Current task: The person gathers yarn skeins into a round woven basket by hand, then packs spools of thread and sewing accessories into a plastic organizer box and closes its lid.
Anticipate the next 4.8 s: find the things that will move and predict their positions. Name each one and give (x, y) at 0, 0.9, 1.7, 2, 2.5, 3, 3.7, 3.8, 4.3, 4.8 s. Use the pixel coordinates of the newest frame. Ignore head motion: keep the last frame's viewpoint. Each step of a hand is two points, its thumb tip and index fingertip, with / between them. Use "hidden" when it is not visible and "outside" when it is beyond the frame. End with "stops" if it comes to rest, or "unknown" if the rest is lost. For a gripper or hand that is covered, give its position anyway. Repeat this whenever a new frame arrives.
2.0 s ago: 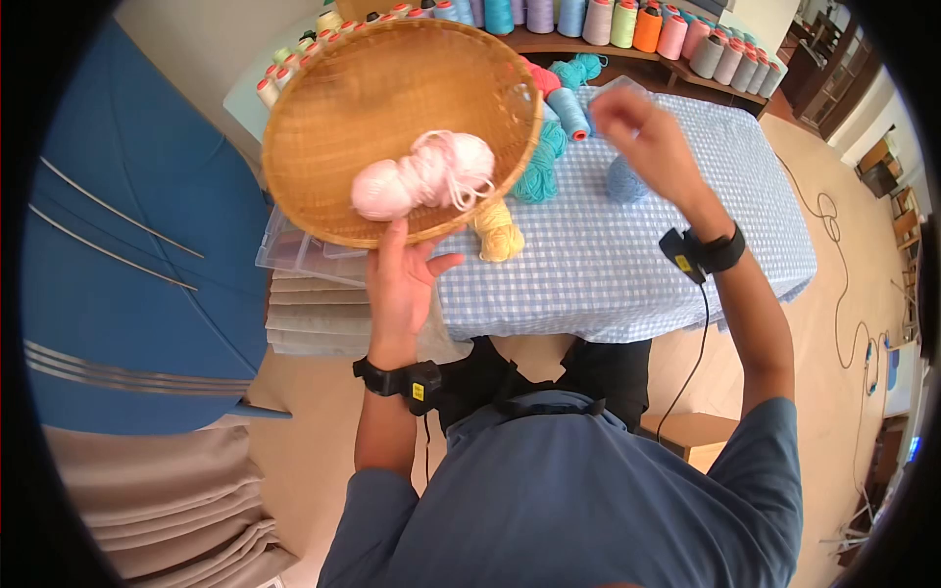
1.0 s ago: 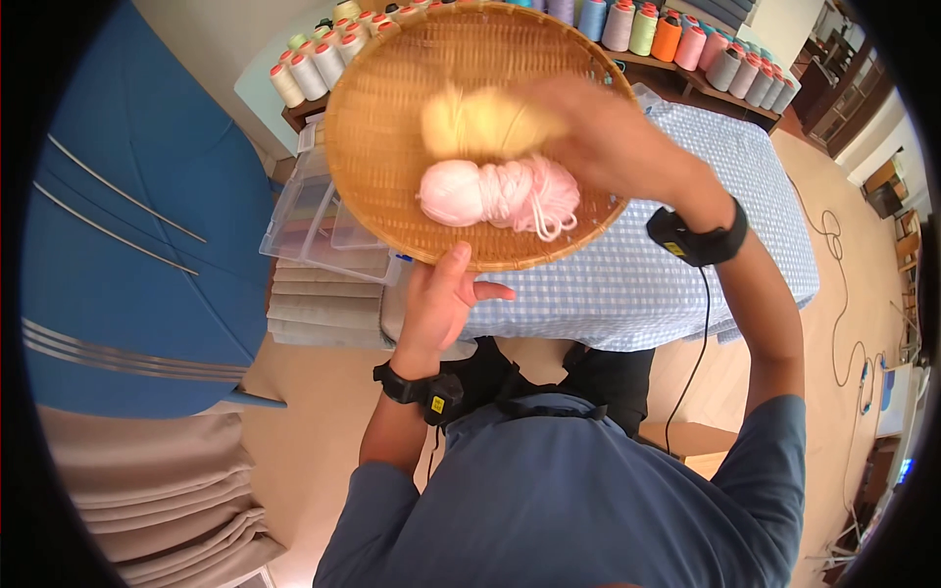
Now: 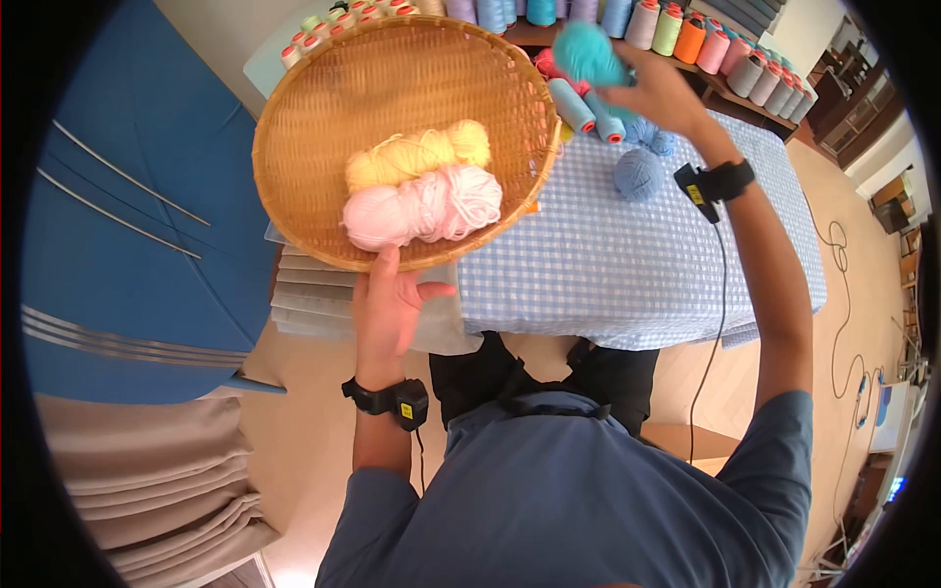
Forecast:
round woven basket: (406, 143) (362, 159) (441, 151) (392, 150) (405, 151) (477, 133) (408, 135) (412, 134) (427, 129) (419, 147)
pale pink yarn skein: (422, 209) (385, 225) (450, 230) (408, 222) (420, 219) (489, 218) (419, 200) (421, 202) (439, 193) (428, 209)
yellow yarn skein: (418, 156) (377, 174) (451, 172) (403, 167) (411, 165) (415, 156) (421, 144) (423, 144) (439, 138) (428, 159)
teal yarn skein: (593, 62) (367, 129) (456, 127) (403, 126) (413, 124) (533, 87) (419, 110) (422, 110) (437, 100) (429, 118)
peach yarn skein: hidden (524, 114) (467, 79) (405, 76) (420, 81) (515, 65) (419, 66) (423, 64) (442, 60) (432, 73)
coral red yarn skein: (553, 66) (553, 66) (553, 66) (553, 62) (553, 43) (381, 148) (322, 170) (325, 168) (344, 158) (332, 178)
turquoise yarn skein: (616, 71) (616, 71) (616, 71) (616, 71) (616, 71) (616, 71) (607, 76) (606, 75) (599, 41) (517, 138)
left hand: (386, 246)/(410, 220) (349, 265)/(370, 234) (409, 254)/(431, 230) (368, 255)/(390, 230) (381, 245)/(399, 222) (452, 221)/(474, 203) (375, 234)/(402, 214) (379, 232)/(405, 213) (398, 220)/(422, 198) (388, 238)/(415, 216)
right hand: (601, 93)/(603, 53) (523, 142)/(518, 125) (518, 39)/(496, 21) (567, 79)/(560, 57) (580, 49)/(581, 27) (400, 173)/(379, 128) (613, 89)/(593, 58) (611, 92)/(591, 62) (616, 63)/(584, 18) (623, 89)/(599, 35)

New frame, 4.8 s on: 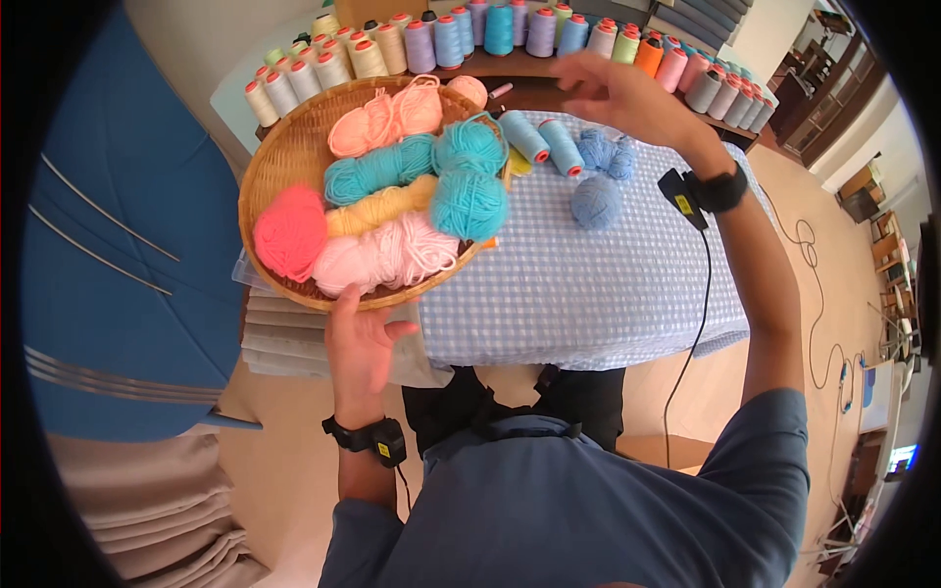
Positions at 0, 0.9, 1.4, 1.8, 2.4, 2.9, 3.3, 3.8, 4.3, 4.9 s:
round woven basket: (375, 193) (425, 205) (424, 210) (346, 199) (432, 211) (351, 214) (360, 211) (436, 199) (514, 220) (663, 204)
pale pink yarn skein: (385, 254) (443, 273) (427, 284) (353, 263) (437, 290) (351, 293) (367, 288) (439, 275) (496, 293) (626, 223)
yellow yarn skein: (382, 207) (443, 224) (433, 232) (348, 214) (411, 235) (334, 234) (343, 230) (434, 223) (498, 242) hidden
teal yarn skein: (381, 168) (445, 180) (435, 188) (346, 175) (415, 186) (321, 192) (333, 187) (421, 178) (505, 217) (655, 190)
peach yarn skein: (385, 118) (455, 142) (452, 138) (355, 123) (474, 125) (367, 133) (373, 130) (503, 146) (578, 163) (724, 216)
coral red yarn skein: (291, 231) (349, 223) (335, 232) (260, 241) (354, 224) (266, 245) (278, 242) (362, 214) (432, 214) (626, 145)
turquoise yarn skein: (470, 179) (544, 221) (531, 233) (435, 181) (541, 259) (439, 217) (454, 213) (542, 226) (614, 275) (699, 278)
blue yarn skein: (606, 153) (403, 87) (354, 141) (267, 158) (380, 134) (279, 161) (289, 154) (369, 135) (469, 127) (675, 127)
blue yarn ball: (597, 203) (597, 203) (597, 203) (593, 206) (451, 206) (365, 197) (383, 194) (480, 190) (560, 231) (690, 219)
peach yarn ball: (466, 93) (466, 93) (466, 93) (466, 93) (466, 93) (462, 95) (458, 101) (425, 103) (502, 169) (681, 164)
left hand: (348, 286)/(374, 261) (397, 300)/(419, 276) (380, 313)/(404, 289) (311, 298)/(341, 271) (390, 301)/(418, 284) (310, 305)/(332, 279) (319, 303)/(341, 279) (396, 291)/(412, 265) (452, 305)/(473, 280) (527, 295)/(528, 264)
right hand: (574, 123)/(550, 68) (437, 115)/(417, 58) (473, 95)/(440, 64) (598, 228)/(574, 185) (480, 231)/(427, 163) (472, 107)/(460, 71) (465, 114)/(467, 81) (453, 135)/(422, 64) (633, 165)/(637, 129) (735, 257)/(724, 234)

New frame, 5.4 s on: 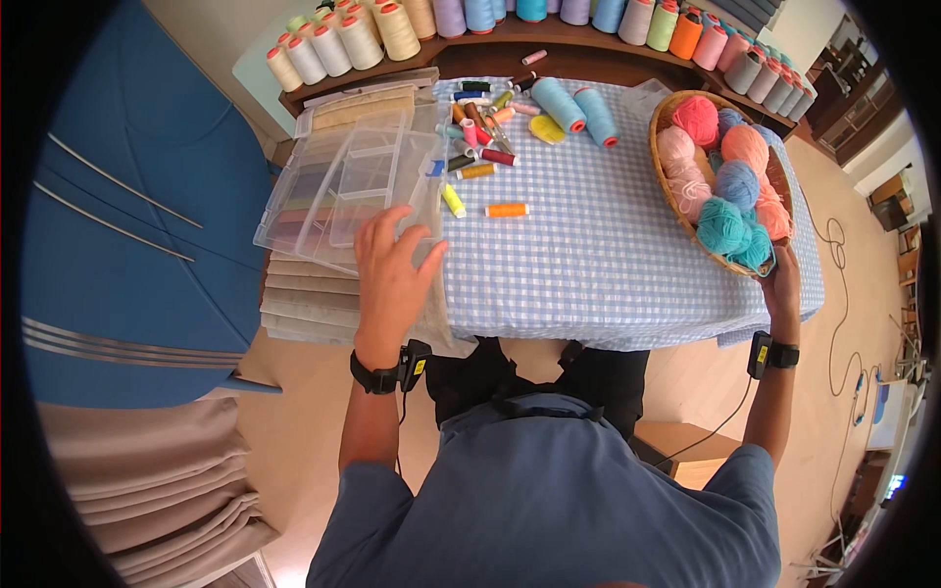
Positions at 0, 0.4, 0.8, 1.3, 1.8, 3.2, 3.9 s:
light blue thread cone: (597, 116) (597, 116) (597, 116) (592, 113) (557, 39) (511, 4) hidden
light blue thread cone: (559, 104) (559, 104) (559, 104) (559, 104) (559, 104) (555, 18) (455, 22)
clear plastic divider tray: (382, 184) (360, 185) (353, 190) stops
left hand: (439, 249)/(422, 230) (387, 244)/(381, 238) (391, 249)/(386, 234) (500, 271)/(503, 261) stops
right hand: (774, 245)/(767, 232) (766, 241)/(758, 232) (796, 218)/(803, 200) (590, 119)/(588, 83) (566, 56)/(553, 28) (549, 2)/outside (465, 61)/(460, 41)

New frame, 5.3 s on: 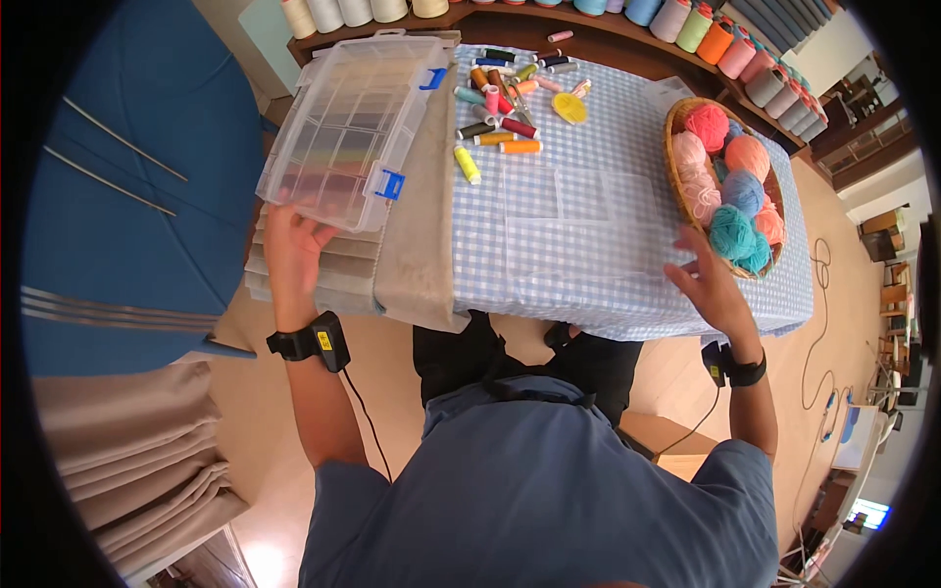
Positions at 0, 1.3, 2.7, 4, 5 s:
clear plastic organizer box with blue latches: (354, 132) (405, 142) (414, 134) (398, 133) (416, 150)
orange, maroon and gold thread spools: (512, 138) (508, 87) (421, 201) (415, 197) (435, 211)
pink, gray and dark olive thread spools: (487, 116) hidden hidden hidden (454, 173)
left hand: (293, 203)/(292, 185) (349, 195)/(331, 172) (362, 199)/(338, 170) (345, 202)/(325, 180) (384, 201)/(368, 183)
right hand: (669, 268)/(673, 237) (511, 93)/(485, 84) (499, 45)/(494, 23) (514, 109)/(513, 94) (462, 175)/(460, 164)

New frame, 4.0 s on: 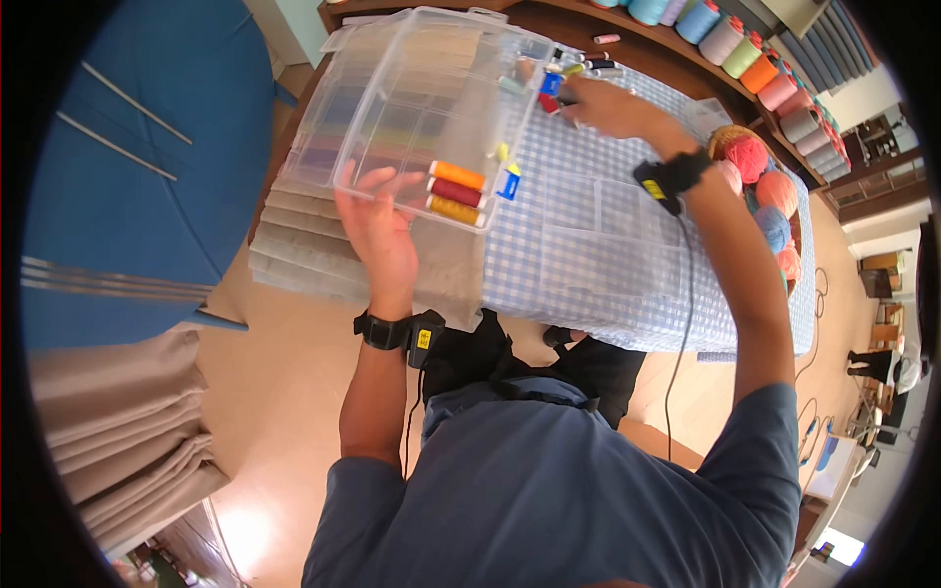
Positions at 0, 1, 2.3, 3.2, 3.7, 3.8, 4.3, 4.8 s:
clear plastic organizer box with blue latches: (438, 118) (454, 142) (454, 147) (442, 116) (443, 121) (444, 120) (457, 129) (458, 136)
orange, maroon and gold thread spools: (456, 193) (478, 212) (477, 214) (454, 193) (455, 197) (457, 197) (469, 206) (472, 212)
pink, gray and dark olive thread spools: hidden (500, 174) (496, 167) (472, 144) (477, 147) (479, 148) (494, 164) (501, 170)
light blue and brown thread spools: hidden hidden hidden hidden hidden hidden (597, 4) (518, 125)
left hand: (379, 190)/(355, 162) (422, 194)/(406, 172) (419, 191)/(407, 173) (374, 192)/(354, 162) (377, 192)/(356, 161) (378, 191)/(358, 161) (398, 192)/(374, 157) (406, 191)/(385, 155)
right hand: (566, 111)/(565, 95) (512, 177)/(508, 163) (493, 161)/(484, 139) (531, 87)/(535, 58) (521, 111)/(521, 89) (522, 118)/(522, 98) (584, 28)/(591, 24) (514, 105)/(527, 79)

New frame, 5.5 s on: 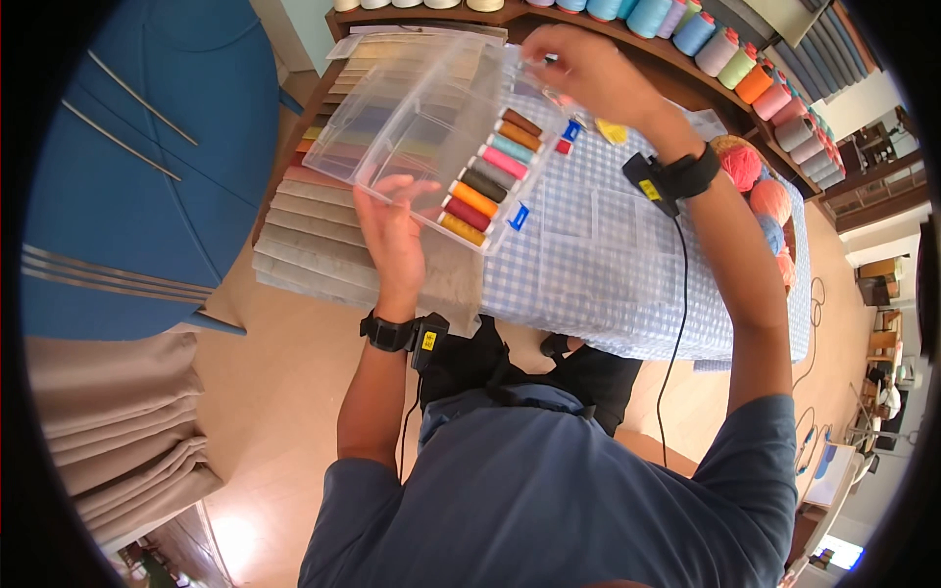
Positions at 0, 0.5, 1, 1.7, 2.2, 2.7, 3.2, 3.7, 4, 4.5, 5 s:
clear plastic organizer box with blue latches: (456, 143) (437, 125) (442, 127) (468, 146) (457, 133) (454, 132) (454, 135) (476, 166) (467, 165) stops
orange, maroon and gold thread spools: (468, 213) (453, 197) (458, 202) (476, 219) (463, 209) (459, 208) (464, 210) (475, 230) stops
pink, gray and dark olive thread spools: (494, 172) (469, 150) (477, 155) (506, 181) (487, 167) (482, 165) (488, 168) (507, 194) stops
light blue and brown thread spools: (518, 135) (486, 106) (495, 113) (530, 148) (509, 128) (503, 124) (508, 127) (534, 165) hidden hidden hidden
neon yellow and red thread spools: hidden (516, 161) (560, 118) (532, 111) (519, 100) (513, 95) (520, 100) (550, 140) hidden hidden hidden
white, purple, taupe and peach thread spools: hidden hidden hidden hidden hidden hidden (555, 72) (490, 81) (450, 151) (438, 176) (438, 182)
left hand: (403, 197)/(382, 162) (380, 199)/(353, 172) (384, 196)/(358, 170) (414, 199)/(392, 159) (397, 195)/(375, 164) (396, 193)/(366, 168) (392, 195)/(368, 166) (422, 198)/(408, 171) (417, 197)/(403, 160) stops
right hand: (531, 71)/(528, 59) (518, 163)/(509, 144) (557, 138)/(553, 114) (537, 120)/(525, 94) (570, 54)/(565, 39) (554, 96)/(552, 83) (538, 89)/(529, 74) (474, 88)/(463, 66) (440, 166)/(439, 123) (444, 190)/(433, 135) (439, 151)/(435, 116)

